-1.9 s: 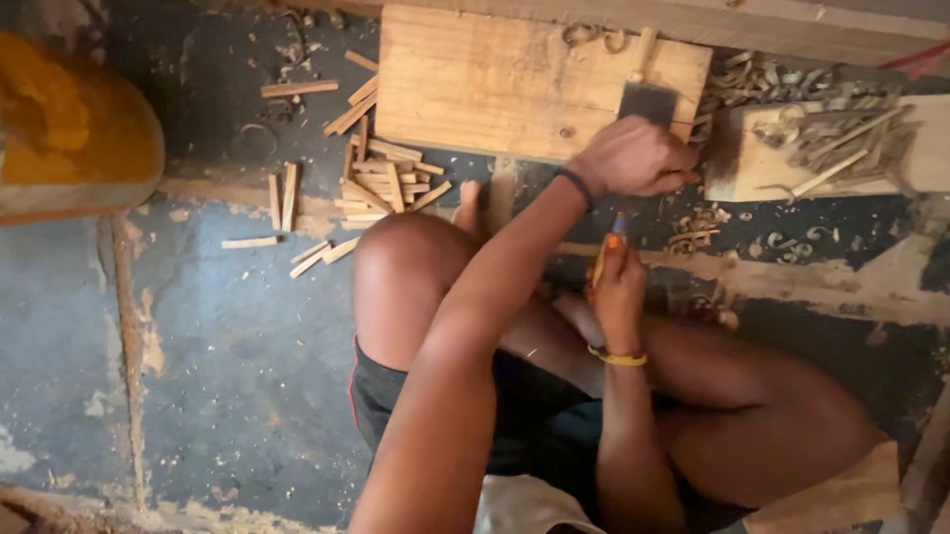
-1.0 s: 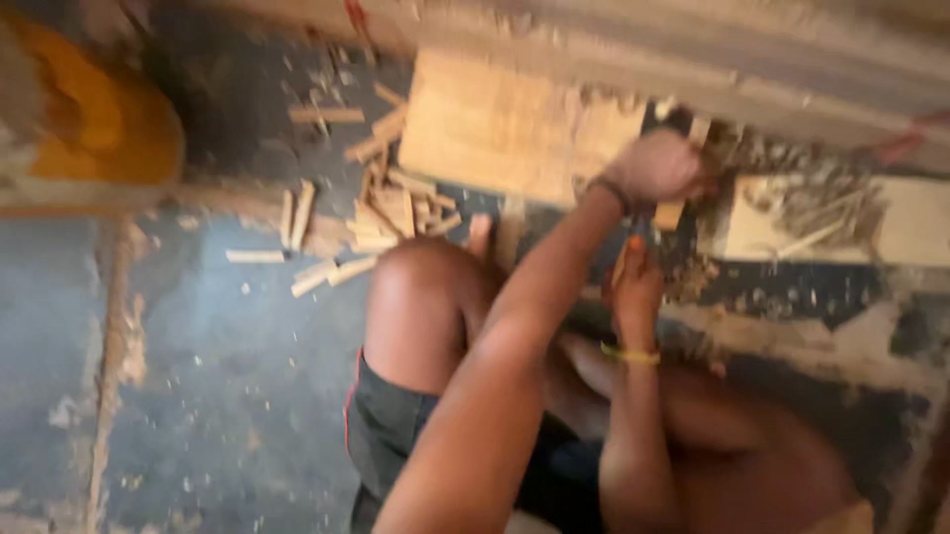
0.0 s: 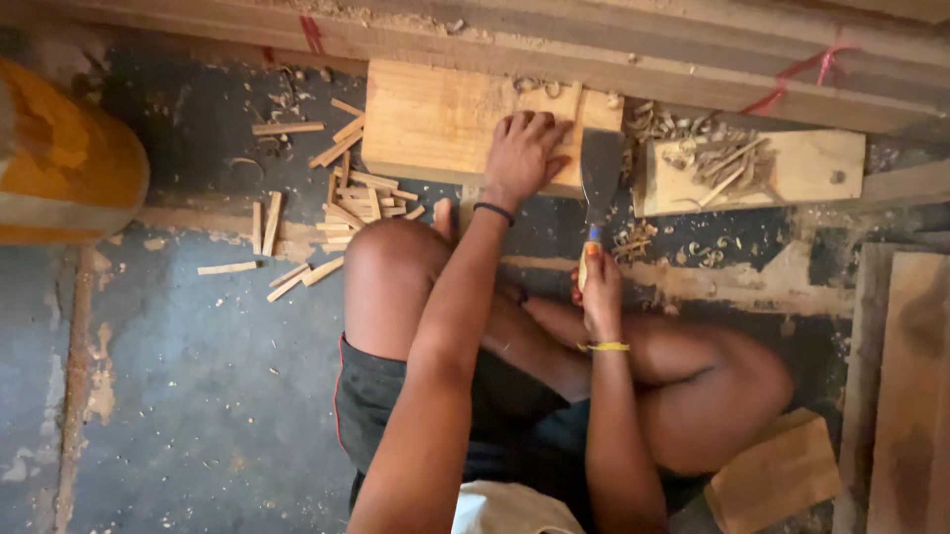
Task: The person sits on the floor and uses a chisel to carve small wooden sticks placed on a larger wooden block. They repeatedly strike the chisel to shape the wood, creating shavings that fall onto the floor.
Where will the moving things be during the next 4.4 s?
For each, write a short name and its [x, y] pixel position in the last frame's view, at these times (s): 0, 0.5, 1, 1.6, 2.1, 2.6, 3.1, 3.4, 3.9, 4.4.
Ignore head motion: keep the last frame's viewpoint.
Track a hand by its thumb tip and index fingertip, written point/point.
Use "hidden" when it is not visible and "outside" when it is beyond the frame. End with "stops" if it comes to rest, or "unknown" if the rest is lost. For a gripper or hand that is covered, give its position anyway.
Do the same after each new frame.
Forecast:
wide-blade chisel with wooden handle: [597, 217] [600, 221] [602, 237] [593, 231] [591, 230] [592, 229] [593, 227] [592, 226] [587, 223] [584, 218]
left hand: [566, 161]/[568, 122] [565, 146]/[557, 124] [628, 195]/[626, 139] [635, 233]/[604, 220] [635, 225]/[606, 214] [636, 220]/[604, 211] [636, 218]/[607, 210] [633, 217]/[608, 207] [635, 201]/[604, 198] [633, 194]/[601, 193]
right hand: [593, 249]/[583, 263] [598, 254]/[588, 267] [609, 275]/[595, 286] [603, 271]/[589, 282] [604, 270]/[588, 278] [607, 268]/[590, 279] [607, 269]/[592, 275] [606, 267]/[588, 274] [592, 265]/[579, 281] [584, 260]/[574, 274]

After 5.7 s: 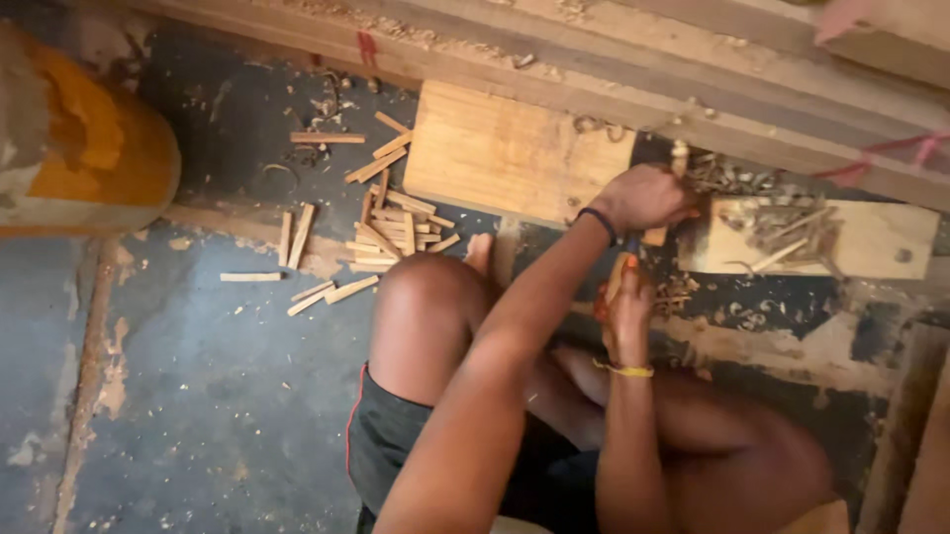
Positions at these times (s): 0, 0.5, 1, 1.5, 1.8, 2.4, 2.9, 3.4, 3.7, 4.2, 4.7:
wide-blade chisel with wooden handle: [635, 225] [648, 258] [641, 272] [641, 277] [639, 274] [635, 271] [628, 257] [625, 241] [636, 220] [639, 216] [663, 221]
left hand: [695, 216]/[679, 206] [706, 251]/[678, 242] [694, 268]/[670, 259] [696, 273]/[681, 265] [695, 269]/[678, 262] [692, 260]/[671, 255] [686, 246]/[666, 239] [682, 232]/[674, 225] [697, 209]/[663, 199] [700, 203]/[687, 193] [667, 211]/[663, 181]
right hand: [635, 262]/[614, 278] [656, 293]/[637, 304] [649, 308]/[631, 319] [648, 318]/[630, 328] [647, 315]/[629, 324] [637, 310]/[619, 327] [620, 296]/[608, 309] [613, 282]/[604, 286] [624, 260]/[608, 269] [625, 245]/[619, 254] [668, 258]/[638, 266]

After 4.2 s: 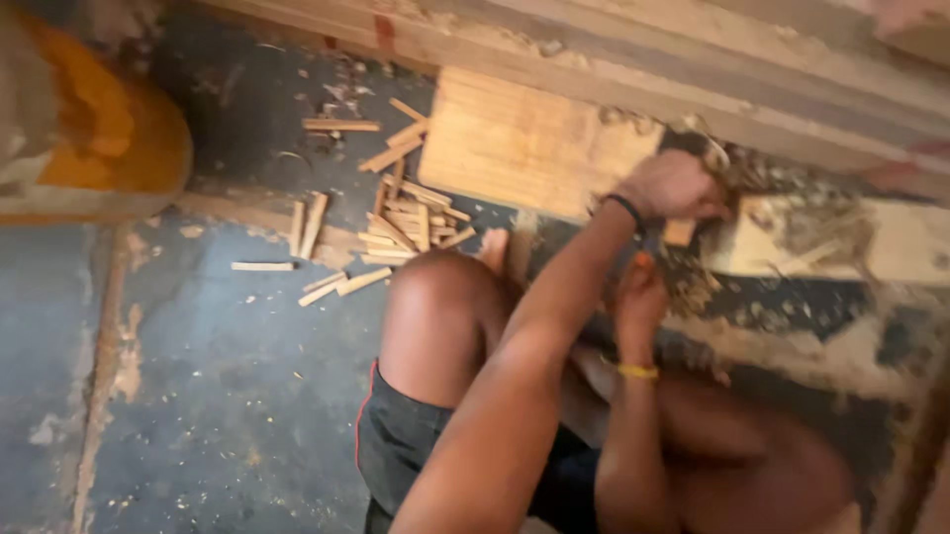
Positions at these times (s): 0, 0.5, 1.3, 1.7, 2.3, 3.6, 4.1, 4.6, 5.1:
wide-blade chisel with wooden handle: [658, 225] [682, 233] [664, 278] [668, 283] [646, 281] [650, 221] [678, 242] [662, 283] [659, 287]
small wooden stick: [654, 145] [654, 145] [651, 162] [651, 161] [668, 161] [668, 161] [668, 161] [668, 161] [655, 165]
left hand: [723, 215]/[710, 204] [688, 224]/[684, 193] [635, 201]/[633, 178] [630, 190]/[625, 165] [711, 300]/[709, 258] [711, 212]/[683, 203] [733, 251]/[706, 241] [695, 251]/[686, 232] [635, 209]/[632, 177]
right hand: [641, 255]/[635, 263] [686, 271]/[655, 278] [662, 314]/[643, 320] [666, 321]/[647, 330] [647, 322]/[627, 331] [638, 260]/[617, 273] [678, 277]/[646, 287] [663, 320]/[644, 327] [658, 323]/[639, 336]

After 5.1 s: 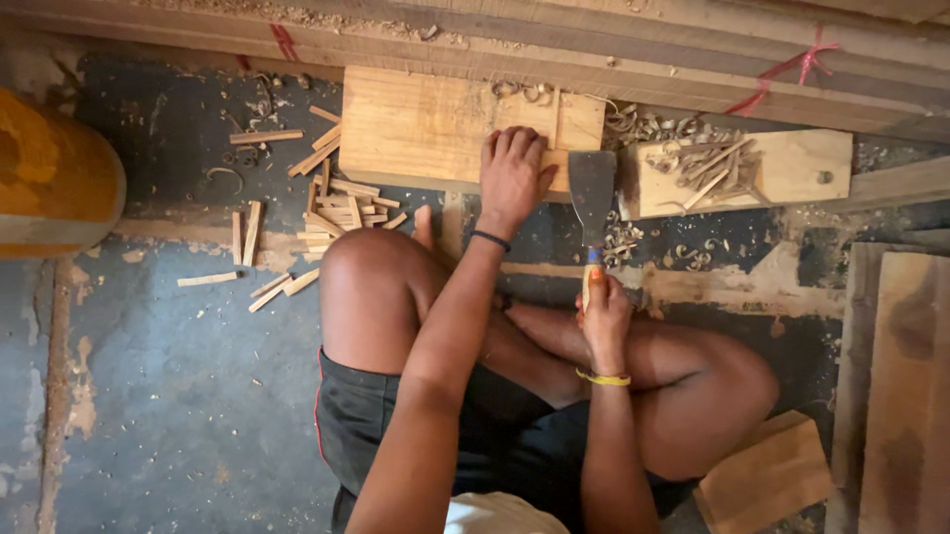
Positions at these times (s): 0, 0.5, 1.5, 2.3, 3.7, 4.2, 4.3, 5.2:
wide-blade chisel with wooden handle: [594, 237] [599, 241] [582, 238] [613, 234] [575, 232] [565, 225] [567, 225] [566, 205]
left hand: [553, 167]/[544, 137] [617, 203]/[615, 156] [633, 228]/[610, 226] [560, 161]/[554, 130] [629, 213]/[608, 209] [615, 199]/[597, 195] [614, 196]/[595, 193] [616, 181]/[593, 175]
right hand: [598, 270]/[585, 287] [607, 278]/[592, 288] [594, 275]/[580, 292] [619, 276]/[602, 288] [587, 272]/[571, 284] [569, 262]/[557, 281] [568, 262]/[557, 280] [561, 239]/[547, 252]

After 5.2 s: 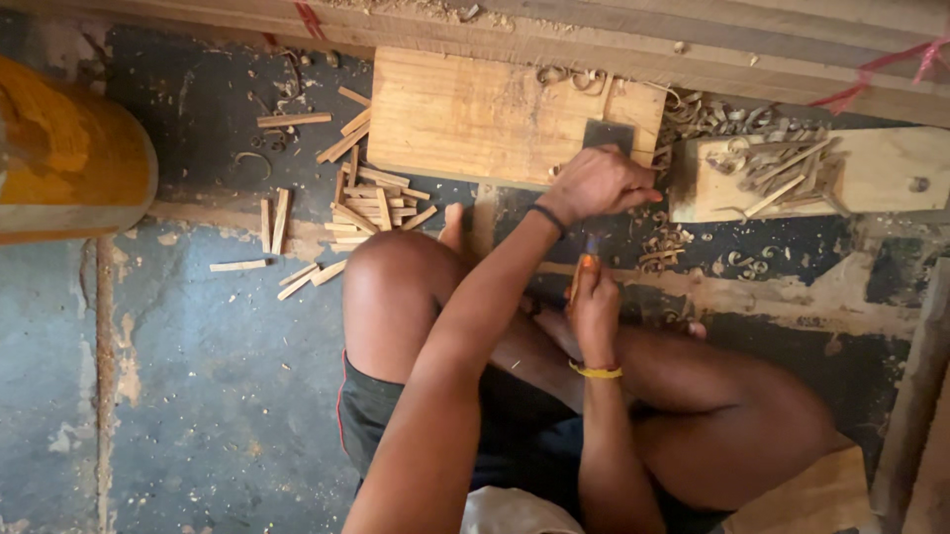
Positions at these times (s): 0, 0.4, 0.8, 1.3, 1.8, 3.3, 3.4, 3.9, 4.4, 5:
wide-blade chisel with wooden handle: [598, 221] [612, 188] [615, 183] [640, 206] [637, 235] [631, 194] [625, 192] [691, 194] [633, 246] [636, 248]
small wooden stick: [604, 102] [604, 109] [605, 116] [605, 124] [611, 129] hidden hidden [614, 134] stops
left hand: [657, 200]/[631, 190] [672, 164]/[653, 157] [674, 158]/[655, 152] [586, 173]/[585, 125] [596, 173]/[603, 140] [591, 179]/[606, 160] [596, 180]/[605, 171] [595, 176]/[611, 157] [591, 173]/[604, 148] [594, 173]/[595, 153]
right hand: [590, 258]/[574, 269] [605, 230]/[587, 250] [614, 219]/[595, 246] [642, 239]/[617, 254] [634, 268]/[618, 281] [633, 230]/[616, 243] [624, 227]/[608, 238] [692, 242]/[654, 251] [636, 284]/[618, 296] [640, 285]/[622, 295]

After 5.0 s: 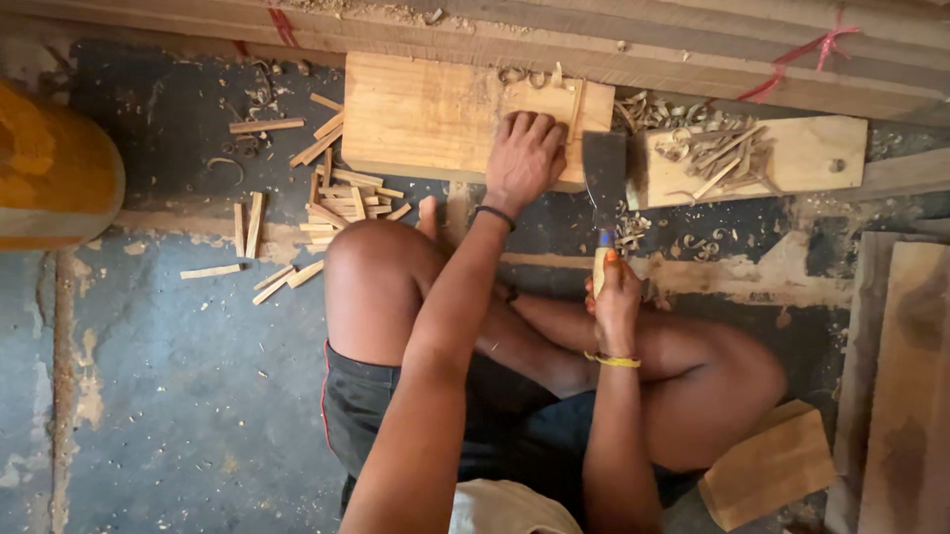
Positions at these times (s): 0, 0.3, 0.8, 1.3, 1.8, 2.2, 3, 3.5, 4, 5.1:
wide-blade chisel with wooden handle: [606, 220] [604, 220] [614, 229] [601, 220] [600, 218] [591, 217] [588, 181] [597, 173] [605, 167] [614, 224]
small wooden stick: [574, 111] [574, 107] [572, 83] stops
left hand: [562, 148]/[561, 129] [564, 142]/[557, 122] [626, 183]/[625, 127] [646, 212]/[624, 208] [641, 204]/[614, 206] [637, 195]/[632, 195] [640, 162]/[618, 160] [650, 161]/[627, 161] [659, 155]/[648, 147] [663, 213]/[654, 211]
right hand: [613, 253]/[597, 265] [612, 254]/[595, 268] [622, 267]/[607, 280] [616, 260]/[596, 275] [614, 256]/[596, 271] [597, 254]/[583, 276] [588, 219]/[576, 237] [595, 208]/[578, 228] [616, 206]/[597, 225] [628, 263]/[614, 279]

